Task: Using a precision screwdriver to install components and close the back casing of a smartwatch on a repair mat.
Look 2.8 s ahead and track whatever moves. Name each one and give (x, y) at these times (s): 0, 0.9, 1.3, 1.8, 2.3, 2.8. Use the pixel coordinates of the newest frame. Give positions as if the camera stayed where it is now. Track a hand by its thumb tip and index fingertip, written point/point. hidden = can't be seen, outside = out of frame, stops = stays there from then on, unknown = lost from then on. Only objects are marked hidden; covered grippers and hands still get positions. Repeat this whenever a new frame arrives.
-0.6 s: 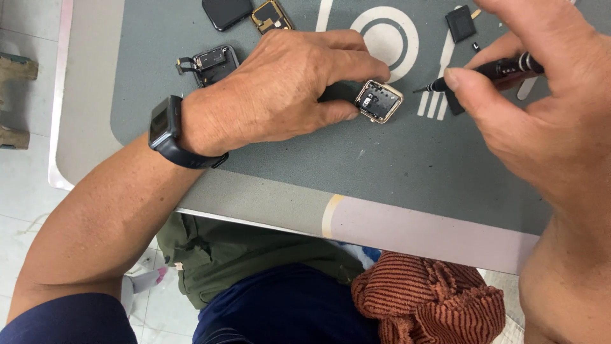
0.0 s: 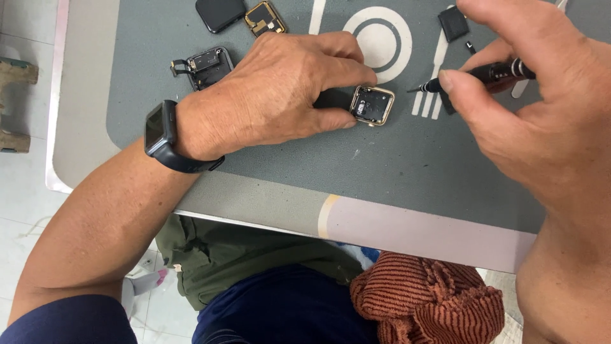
open gold smartwatch case: (372, 105) (371, 106) (373, 106) (375, 124) (374, 130) (357, 102)
black precision screwdriver: (477, 76) (482, 75) (489, 73) (515, 42) (443, 51) (477, 46)
left hand: (354, 119)/(373, 84) (357, 122)/(367, 88) (356, 124)/(367, 89) (359, 146)/(348, 113) (366, 149)/(345, 121) (360, 110)/(354, 48)
right hand: (461, 67)/outside (462, 68)/outside (464, 65)/outside (492, 29)/outside (430, 36)/outside (469, 24)/outside

